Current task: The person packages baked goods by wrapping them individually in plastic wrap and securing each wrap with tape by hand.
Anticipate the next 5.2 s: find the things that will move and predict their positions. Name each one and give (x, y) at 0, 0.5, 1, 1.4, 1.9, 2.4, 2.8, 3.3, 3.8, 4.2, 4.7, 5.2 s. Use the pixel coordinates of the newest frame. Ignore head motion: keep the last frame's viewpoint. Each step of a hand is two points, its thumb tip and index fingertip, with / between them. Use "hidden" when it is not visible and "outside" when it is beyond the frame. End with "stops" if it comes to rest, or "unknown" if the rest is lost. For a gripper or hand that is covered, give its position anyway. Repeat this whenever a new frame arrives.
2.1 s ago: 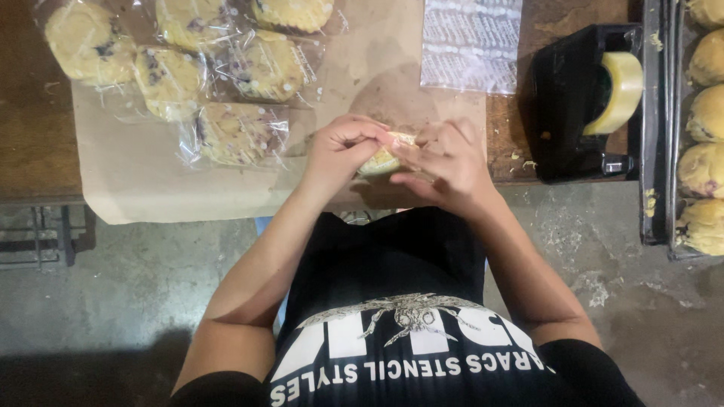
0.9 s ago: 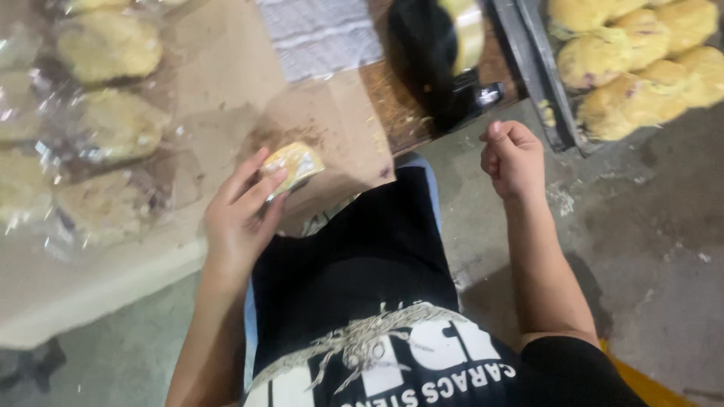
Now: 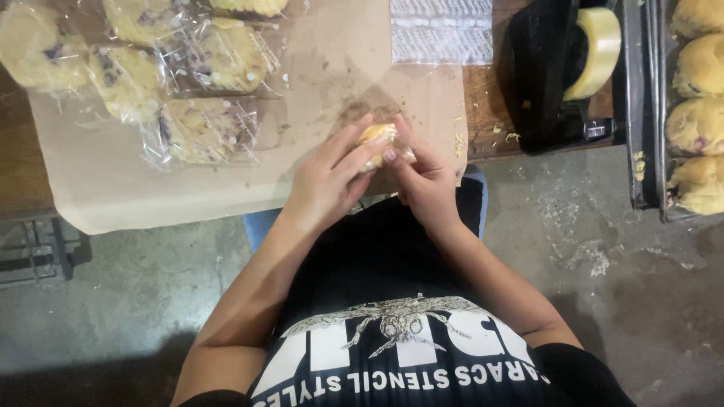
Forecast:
plastic-wrapped yellow bun with purple filling: (207, 129) (207, 129) (207, 129) (222, 116) (352, 134) (388, 142) (396, 135) (390, 134) (383, 136) (380, 134) (382, 145) (391, 133)
left hand: (370, 170)/(382, 141) (361, 170)/(360, 120) (197, 124)/(147, 91) (223, 124)/(153, 109) (356, 168)/(302, 88) (383, 162)/(360, 117) (387, 156)/(362, 127) (380, 161)/(385, 126) (384, 161)/(376, 124) (377, 164)/(347, 126) (387, 161)/(354, 131) (380, 161)/(362, 137)
right hand: (392, 158)/(397, 123) (394, 162)/(411, 107) outside (342, 123)/(320, 100) (393, 167)/(407, 89) (410, 187)/(404, 152) (393, 164)/(398, 158) (411, 162)/(413, 126) (392, 170)/(394, 134) (399, 133)/(393, 83) (388, 121)/(388, 108) (422, 160)/(427, 128)

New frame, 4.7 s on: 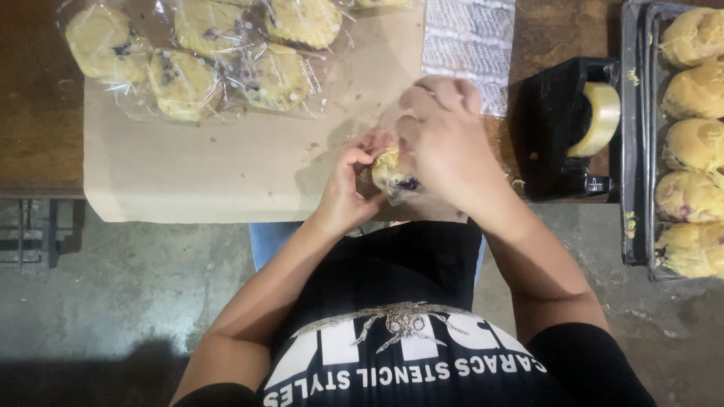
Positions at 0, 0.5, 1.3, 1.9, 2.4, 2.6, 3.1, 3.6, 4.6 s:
plastic-wrapped yellow bun with purple filling: (395, 172) (403, 162) (400, 162) (400, 161) (413, 168) (410, 163) (405, 162) (408, 166) (395, 166)
strip of clear tape: hidden hidden hidden hidden hidden hidden (572, 189) (411, 175) hidden
left hand: (396, 188)/(370, 157) (390, 187)/(377, 163) (394, 169)/(389, 131) (387, 157)/(398, 155) (392, 194)/(416, 167) (391, 187)/(411, 162) (384, 182)/(402, 161) (385, 189)/(407, 171) (394, 174)/(385, 139)
right hand: (404, 151)/(405, 140) (429, 190)/(436, 162) (415, 167)/(409, 143) (411, 187)/(411, 166) (596, 150)/(588, 151) (587, 133)/(570, 146) (570, 197)/(559, 208) (426, 188)/(421, 175) (414, 160)/(428, 129)

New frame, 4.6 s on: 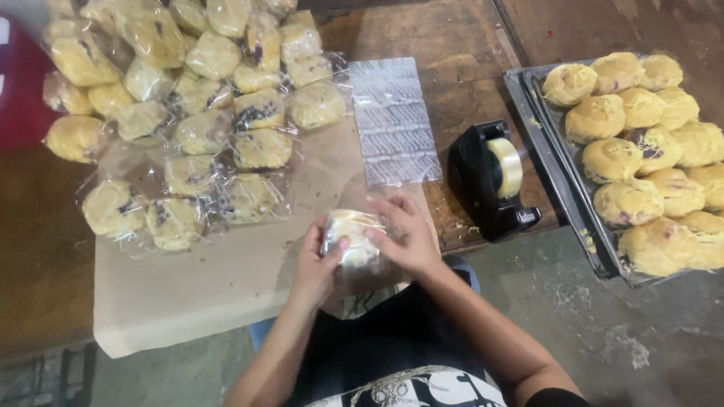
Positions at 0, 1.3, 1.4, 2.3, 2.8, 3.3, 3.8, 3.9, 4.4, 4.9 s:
plastic-wrapped yellow bun with purple filling: (354, 236) (365, 232) (365, 232) (367, 236) (372, 235) (375, 231) (371, 229) (370, 226) (370, 230) (373, 243)
strip of clear tape: hidden hidden hidden hidden hidden hidden hidden (425, 248) (374, 237) hidden
left hand: (355, 243)/(342, 216) (357, 257)/(357, 231) (357, 257)/(361, 229) (355, 235)/(362, 229) (365, 255)/(369, 237) (365, 250)/(370, 236) (363, 245)/(364, 238) (363, 248)/(365, 240) (364, 248)/(366, 241) (365, 261)/(372, 229)
right hand: (367, 228)/(369, 201) (376, 254)/(378, 224) (378, 254)/(370, 230) (379, 254)/(371, 236) (541, 187)/(547, 184) (550, 215)/(538, 208) (470, 253)/(466, 253) (444, 251)/(434, 260) (380, 244)/(381, 216) (386, 260)/(402, 215)

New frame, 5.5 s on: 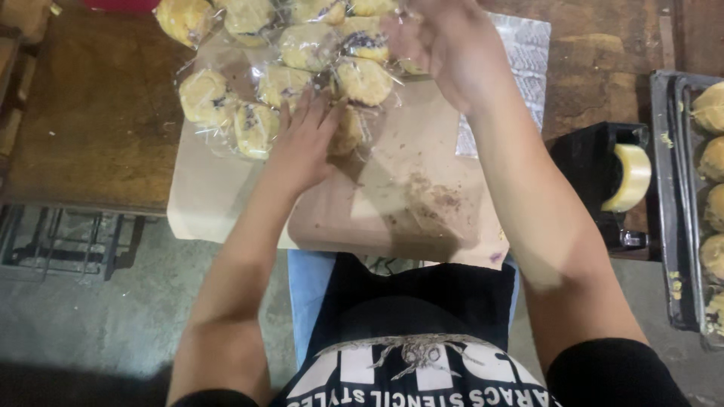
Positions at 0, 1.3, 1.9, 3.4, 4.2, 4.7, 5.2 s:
plastic-wrapped yellow bun with purple filling: (339, 129) (431, 201) (425, 200) (430, 197) (431, 197) (431, 199) (422, 200)
strip of clear tape: hidden hidden hidden hidden (465, 221) (454, 198) hidden
left hand: (333, 165)/(336, 100) (419, 223)/(404, 198) (424, 221)/(429, 199) (415, 216)/(424, 204) (415, 215)/(417, 209) (414, 219)/(414, 214) (417, 218)/(417, 207)
right hand: (433, 4)/outside (432, 226)/(477, 199) (435, 218)/(437, 202) (610, 184)/(594, 189) (484, 245)/(476, 230) (469, 215)/(462, 193) (432, 212)/(433, 187)

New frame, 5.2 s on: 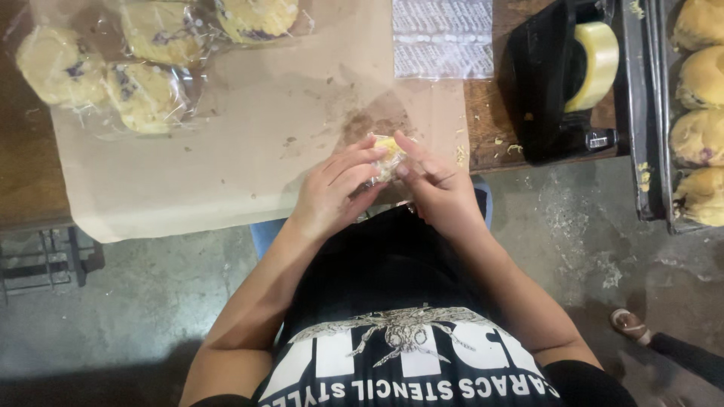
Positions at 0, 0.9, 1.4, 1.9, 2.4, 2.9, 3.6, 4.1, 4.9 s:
plastic-wrapped yellow bun with purple filling: (385, 158) (379, 142) (383, 165) (377, 159) (382, 162) (389, 159) (395, 157) (397, 153) (384, 150)
left hand: (382, 181)/(378, 171) (376, 160)/(360, 113) (383, 187)/(368, 129) (384, 177)/(345, 145) (374, 188)/(370, 156) (381, 173)/(385, 154) (378, 163)/(386, 150) (386, 174)/(393, 157) (380, 167)/(381, 163)
right hand: (399, 170)/(398, 139) (390, 173)/(399, 105) (394, 141)/(407, 139) (447, 158)/(448, 150) (397, 182)/(391, 163) (400, 169)/(407, 151) (405, 176)/(401, 156) (602, 117)/(584, 119) (514, 180)/(513, 205)

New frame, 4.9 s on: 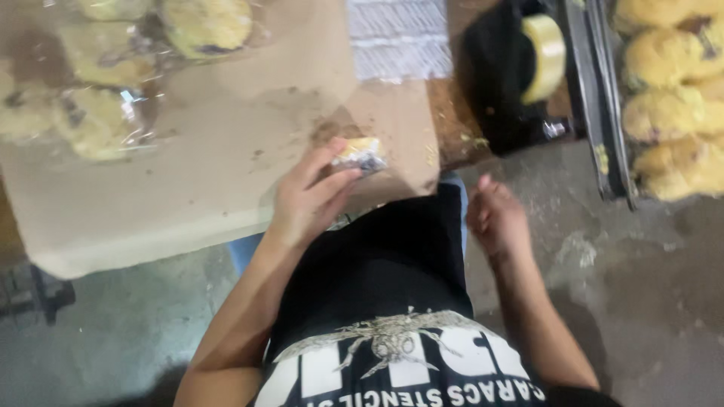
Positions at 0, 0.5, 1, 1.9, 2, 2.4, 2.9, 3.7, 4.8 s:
plastic-wrapped yellow bun with purple filling: (102, 122) (102, 122) (102, 122) (150, 120) (199, 125) (345, 163) (342, 158) (333, 163) (346, 146)
left hand: (355, 173)/(355, 170) (356, 182)/(353, 178) (348, 197)/(356, 153) (178, 158)/(127, 80) (230, 154)/(182, 92) (345, 206)/(287, 123) (336, 183)/(316, 175) (322, 149)/(329, 140) (328, 169)/(335, 153)
right hand: (487, 177)/(487, 201) (372, 174)/(377, 142) (379, 190)/(388, 130) (343, 103)/(329, 84) (343, 139)/(331, 126) (358, 189)/(369, 114) (366, 177)/(380, 158) (349, 146)/(340, 142) (556, 154)/(549, 170)

